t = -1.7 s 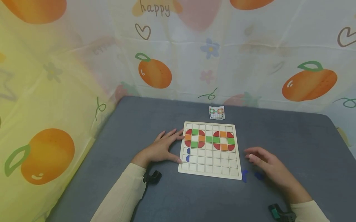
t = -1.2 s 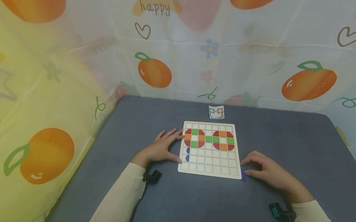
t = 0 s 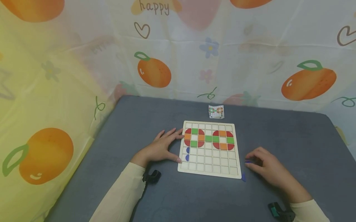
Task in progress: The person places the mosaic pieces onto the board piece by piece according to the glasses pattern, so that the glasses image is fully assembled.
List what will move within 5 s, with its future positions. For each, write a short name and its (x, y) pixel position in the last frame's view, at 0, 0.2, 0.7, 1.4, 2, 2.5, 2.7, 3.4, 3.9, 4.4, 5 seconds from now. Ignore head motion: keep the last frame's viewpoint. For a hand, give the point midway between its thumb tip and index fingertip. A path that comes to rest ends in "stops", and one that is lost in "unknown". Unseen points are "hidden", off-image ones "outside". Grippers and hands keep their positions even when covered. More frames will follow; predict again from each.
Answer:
blue semicircle mosaic piece: (249, 162) (250, 160) (250, 160) (247, 159) (242, 158) (217, 162) (207, 165) (192, 165) stops
right hand: (241, 162) (242, 161) (244, 160) (245, 162) (238, 160) (215, 165) (205, 167) (190, 167) (189, 166) (188, 162) (204, 148)

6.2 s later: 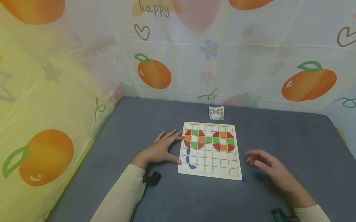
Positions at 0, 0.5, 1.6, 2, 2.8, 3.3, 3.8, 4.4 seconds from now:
blue semicircle mosaic piece: (245, 179) (244, 179) (250, 168) (248, 166) (236, 155) (233, 156) stops
right hand: (245, 156) (239, 175) (244, 168) (243, 167) (231, 158) (230, 156) (228, 157) (238, 148)

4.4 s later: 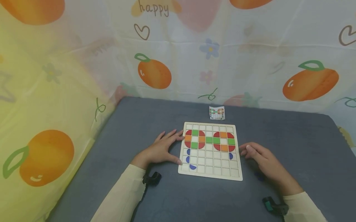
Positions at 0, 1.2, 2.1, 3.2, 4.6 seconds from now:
blue semicircle mosaic piece: (259, 175) (260, 164) (259, 165) (252, 163) (232, 163)
right hand: (238, 148) (252, 163) (253, 164) (246, 164) (231, 165)

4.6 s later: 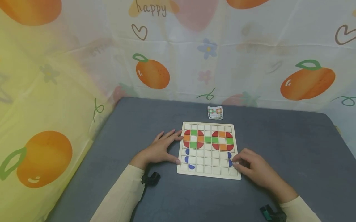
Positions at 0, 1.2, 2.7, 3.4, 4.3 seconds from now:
blue semicircle mosaic piece: (260, 178) (260, 178) (252, 169) (225, 170) (225, 170)
right hand: (229, 164) (256, 155) (247, 170) (220, 172) (220, 171)

